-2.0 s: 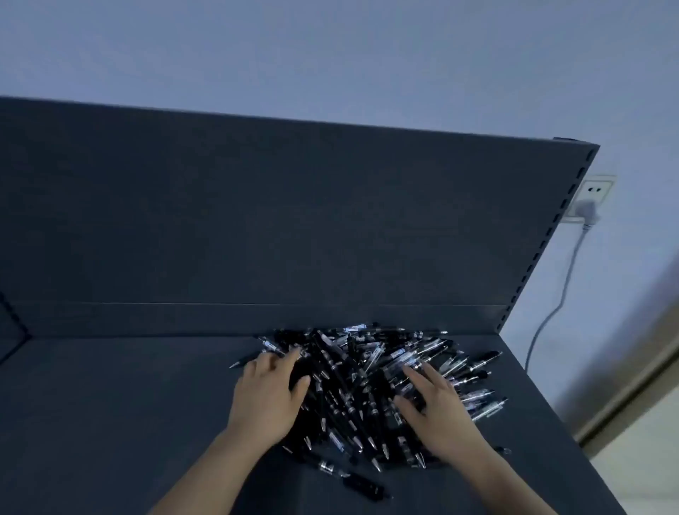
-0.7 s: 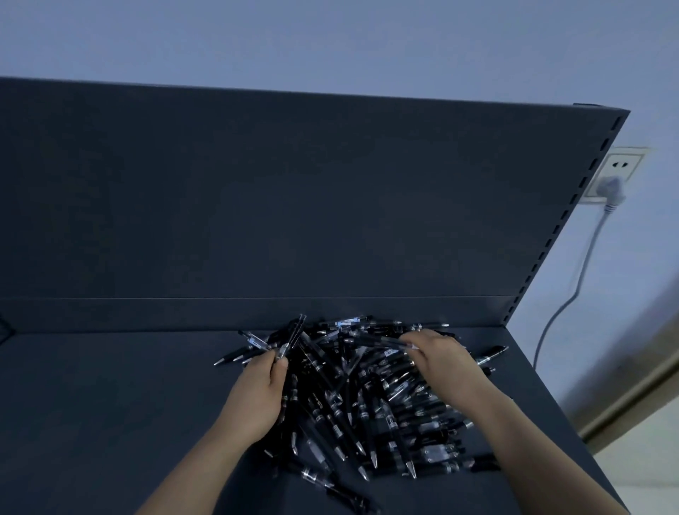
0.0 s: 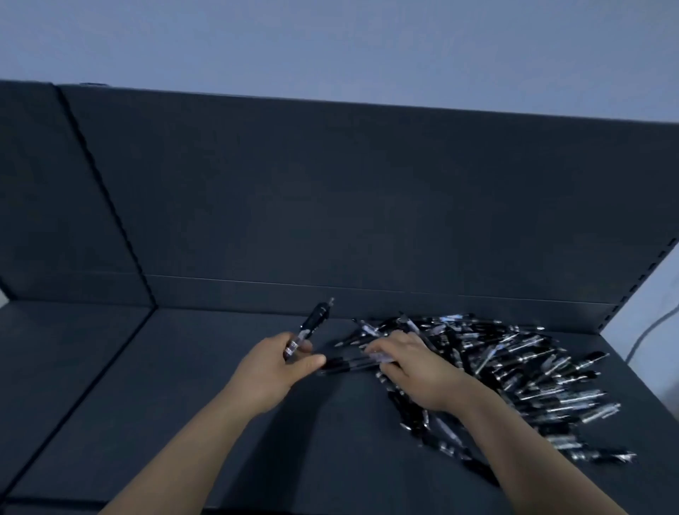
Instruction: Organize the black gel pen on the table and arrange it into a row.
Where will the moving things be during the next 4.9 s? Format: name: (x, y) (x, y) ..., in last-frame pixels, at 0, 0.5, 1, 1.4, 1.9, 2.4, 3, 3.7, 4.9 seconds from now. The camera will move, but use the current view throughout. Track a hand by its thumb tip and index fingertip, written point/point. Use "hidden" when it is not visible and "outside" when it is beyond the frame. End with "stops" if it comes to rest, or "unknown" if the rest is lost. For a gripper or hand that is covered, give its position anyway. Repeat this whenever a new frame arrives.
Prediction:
bunch of black gel pens: (300, 338) (191, 363) (178, 370) (179, 366) (171, 364) (167, 365) stops
pair of clear-barrel gel pens: (359, 362) (252, 368) (252, 384) (254, 381) (256, 371) (256, 383) stops
left hand: (323, 354)/(313, 356) (199, 382)/(195, 382) (173, 365)/(165, 394) (173, 367)/(157, 358) (161, 371)/(150, 366) (182, 352)/(177, 337) (354, 350)/(345, 331) (376, 331)/(375, 326) (381, 319)/(375, 335)
right hand: (382, 357)/(363, 347) (274, 362)/(290, 349) (256, 349)/(268, 333) (242, 354)/(262, 332) (243, 371)/(259, 358) (268, 368)/(294, 345) (436, 367)/(452, 340) (486, 360)/(478, 346) (433, 327)/(451, 334)

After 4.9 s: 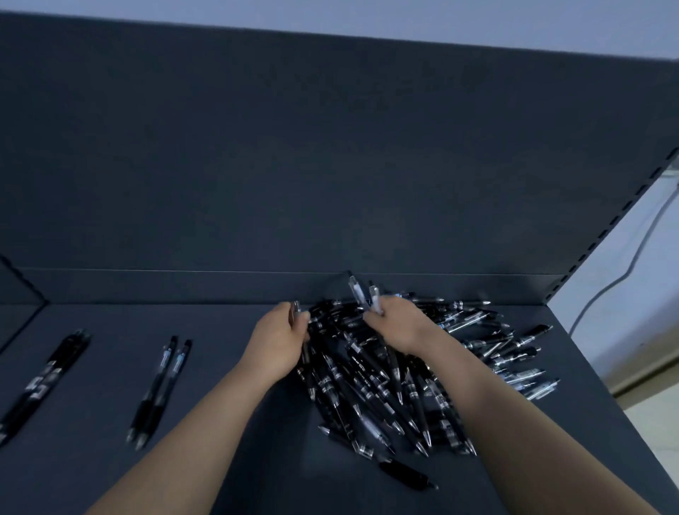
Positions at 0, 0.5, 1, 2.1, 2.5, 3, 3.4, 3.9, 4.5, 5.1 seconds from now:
bunch of clear-barrel gel pens: (373, 313) (382, 336) (427, 345) (457, 366) (403, 359) (229, 387) (204, 393) (199, 388) (196, 382) (194, 377)
bunch of black gel pens: hidden hidden hidden (408, 384) (336, 372) (119, 368) (141, 372) (136, 369) (35, 363) (23, 358)
left hand: (307, 308)/(301, 327) (351, 297)/(355, 311) (360, 328)/(330, 316) (418, 375)/(403, 384) (347, 355)/(338, 376) (132, 386)/(117, 396) (147, 402)/(134, 399) (150, 381)/(136, 391) (32, 371)/(17, 377) (40, 381)/(18, 347)
right hand: (368, 313)/(384, 322) (365, 345)/(388, 363) (420, 351)/(443, 366) (446, 370)/(480, 384) (393, 363)/(419, 377) (211, 391)/(231, 401) (195, 388)/(217, 389) (205, 367)/(211, 381) (129, 377)/(164, 335) (144, 383)/(178, 341)

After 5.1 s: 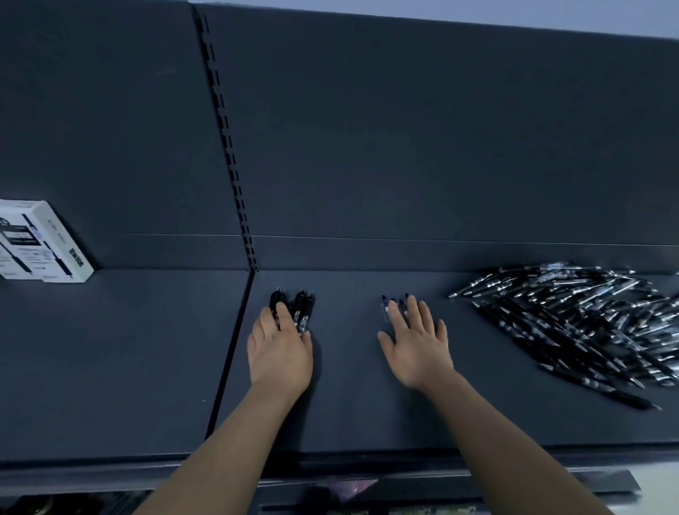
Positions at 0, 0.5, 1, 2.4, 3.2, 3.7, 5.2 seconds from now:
bunch of black gel pens: (279, 308) (266, 330) stops
bunch of clear-barrel gel pens: hidden hidden hidden (569, 269) (590, 276) (596, 285) (573, 272)
pair of clear-barrel gel pens: hidden hidden hidden (645, 282) (640, 286) outside (645, 265)
left hand: (304, 326)/(275, 298) (358, 311)/(339, 290) (527, 303)/(506, 284) (576, 272)/(565, 272) (602, 291)/(583, 287) (603, 298)/(583, 298) (578, 274)/(580, 277)
right hand: (383, 329)/(394, 298) (419, 314)/(431, 283) (571, 319)/(570, 292) (660, 292)/(636, 284) (661, 281)/(643, 281) outside (641, 275)/(632, 278)

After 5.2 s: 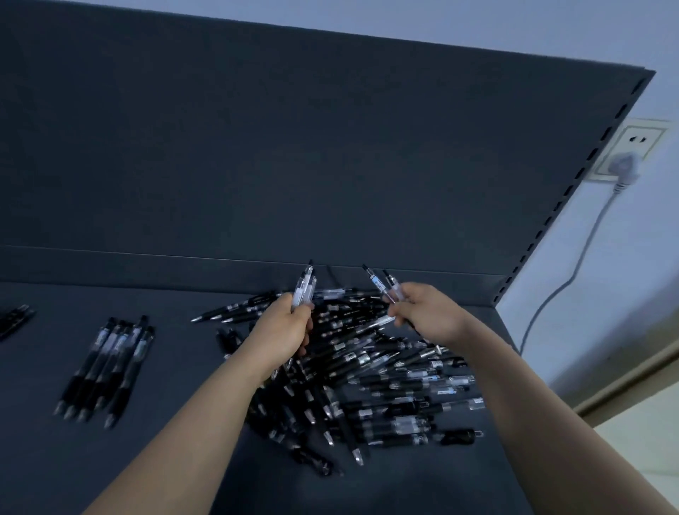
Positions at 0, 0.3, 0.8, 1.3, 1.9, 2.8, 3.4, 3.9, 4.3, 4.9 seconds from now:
bunch of clear-barrel gel pens: (300, 301) (187, 306) (73, 341) (77, 354) (69, 363) hidden hidden hidden hidden hidden
pair of clear-barrel gel pens: (393, 295) (272, 312) (129, 369) (132, 373) (121, 376) hidden hidden hidden hidden hidden
bunch of clear-barrel gel pens: hidden hidden hidden hidden hidden hidden (394, 419) (401, 414) (396, 382) (405, 373)
pair of clear-barrel gel pens: hidden hidden hidden hidden hidden hidden (454, 403) (490, 403) (533, 383) (489, 376)
left hand: (304, 303)/(314, 306) (188, 306)/(199, 320) (85, 342)/(68, 357) (74, 357)/(66, 364) (71, 358)/(59, 362) (365, 408)/(363, 385) (403, 421)/(399, 408) (407, 419)/(393, 402) (405, 384)/(392, 384) (411, 392)/(394, 381)
right hand: (392, 306)/(388, 309) (273, 319)/(265, 325) (128, 367)/(142, 355) (146, 359)/(160, 369) (133, 357)/(150, 361) (432, 417)/(424, 387) (484, 400)/(469, 394) (510, 415)/(506, 416) (540, 373)/(538, 385) (471, 385)/(472, 380)

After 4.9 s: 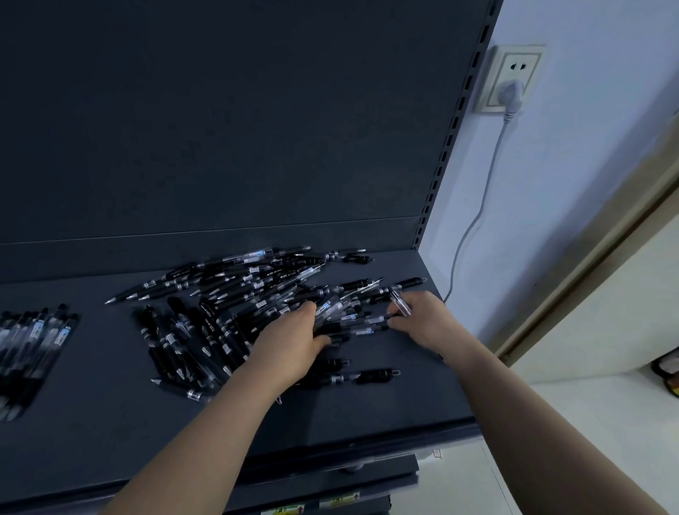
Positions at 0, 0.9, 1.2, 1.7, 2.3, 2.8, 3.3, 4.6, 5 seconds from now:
bunch of clear-barrel gel pens: (324, 317) (340, 318) (334, 309) (239, 271) outside outside outside outside outside
pair of clear-barrel gel pens: (405, 309) (431, 302) (422, 299) (345, 261) (51, 348) outside outside hidden (18, 356)
left hand: (331, 333)/(313, 326) (344, 326)/(331, 326) (341, 314)/(329, 318) (244, 277)/(249, 290) outside outside outside (46, 337)/(57, 326) (171, 331)/(151, 328)
right hand: (390, 320)/(390, 316) (420, 290)/(416, 299) (402, 294)/(404, 305) (349, 233)/(342, 242) (88, 334)/(84, 325) (78, 343)/(67, 350) (70, 341)/(63, 356) (142, 332)/(171, 314) (204, 328)/(213, 303)

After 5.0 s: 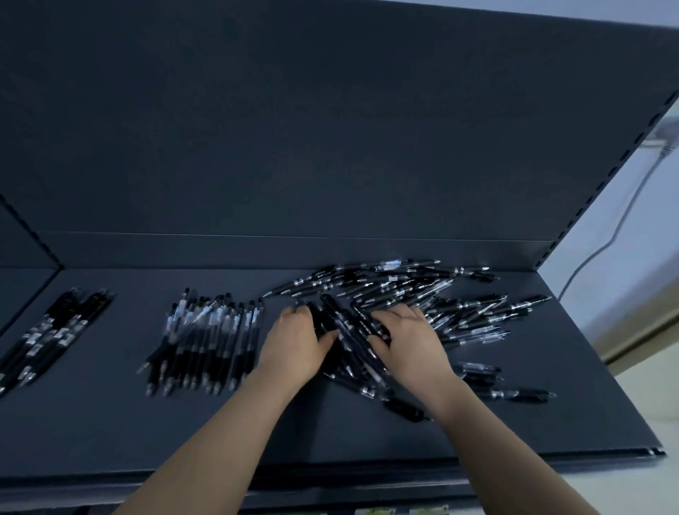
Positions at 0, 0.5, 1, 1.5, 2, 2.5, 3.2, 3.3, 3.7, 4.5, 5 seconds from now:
bunch of black gel pens: (317, 324) (337, 327) (339, 333) (313, 317) (323, 319) (299, 315) (297, 336) (296, 338) (319, 321) (283, 299) (269, 306)
bunch of black gel pens: hidden hidden (376, 323) (372, 317) (378, 286) (381, 307) (370, 320) (367, 318) (387, 314) (352, 305) (353, 290)
left hand: (339, 329)/(314, 323) (345, 323)/(331, 332) (348, 332)/(333, 337) (325, 305)/(324, 320) (327, 330)/(332, 332) (300, 333)/(322, 319) (311, 302)/(310, 334) (311, 311)/(314, 335) (350, 334)/(333, 337) (295, 296)/(302, 297) (291, 295)/(296, 318)
right hand: (371, 330)/(371, 307) (397, 316)/(392, 297) (368, 326)/(378, 319) (376, 323)/(381, 322) (383, 291)/(375, 286) (385, 316)/(383, 321) (375, 336)/(394, 340) (378, 334)/(393, 335) (381, 321)/(405, 314) (339, 321)/(366, 317) (344, 296)/(358, 306)

